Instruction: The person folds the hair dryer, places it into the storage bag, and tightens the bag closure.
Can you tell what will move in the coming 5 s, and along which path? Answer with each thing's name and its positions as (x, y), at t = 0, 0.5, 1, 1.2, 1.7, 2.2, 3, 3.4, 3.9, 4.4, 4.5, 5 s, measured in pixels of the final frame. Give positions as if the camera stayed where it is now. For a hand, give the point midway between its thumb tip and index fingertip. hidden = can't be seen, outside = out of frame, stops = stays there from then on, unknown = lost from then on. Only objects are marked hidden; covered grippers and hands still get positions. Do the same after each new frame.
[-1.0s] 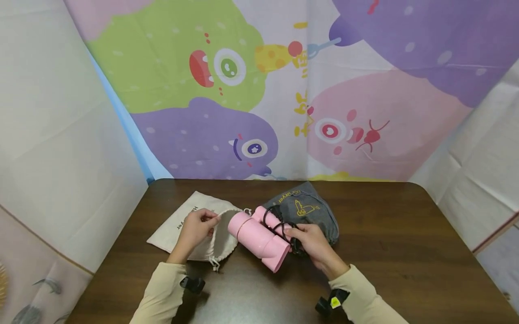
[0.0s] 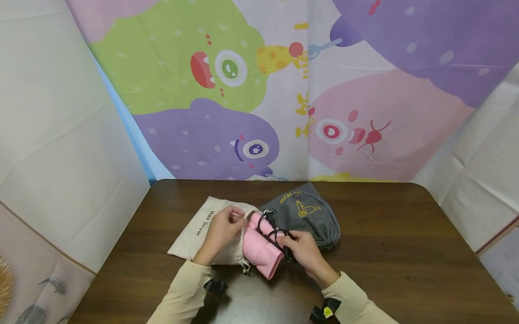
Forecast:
cream drawstring storage bag: (207, 231) (208, 231) (220, 232) (221, 232) (235, 216) (235, 213) (228, 221) (232, 220) (237, 218) stops
left hand: (243, 214) (247, 208) (257, 204) (259, 204) (262, 215) (244, 228) (258, 219) (264, 217) (267, 222) (263, 223) stops
right hand: (275, 236) (275, 238) (273, 237) (271, 237) (267, 232) (268, 228) (264, 228) (261, 228) (253, 218) (248, 226) (250, 229) (272, 230)

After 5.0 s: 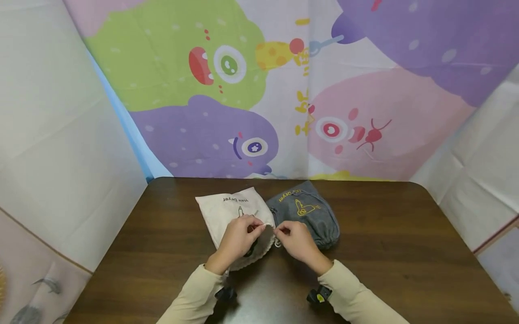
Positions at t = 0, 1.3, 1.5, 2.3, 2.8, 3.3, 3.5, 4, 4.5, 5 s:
left hand: (262, 224) (257, 222) (255, 222) (239, 235) (229, 259) (229, 268) (227, 267) (204, 258) (182, 262) (193, 241)
right hand: (271, 230) (262, 247) (262, 243) (272, 231) (272, 231) (271, 231) (272, 230) (288, 221) (317, 217) (306, 208)

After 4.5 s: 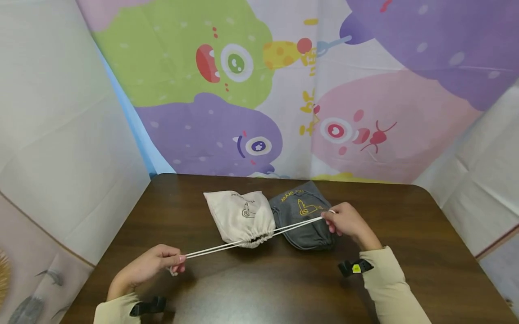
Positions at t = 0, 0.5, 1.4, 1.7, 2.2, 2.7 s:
left hand: (184, 258) (196, 238) (208, 216) (202, 217) (216, 214) unknown
right hand: (320, 217) (309, 208) (299, 203) (306, 206) (294, 208) unknown

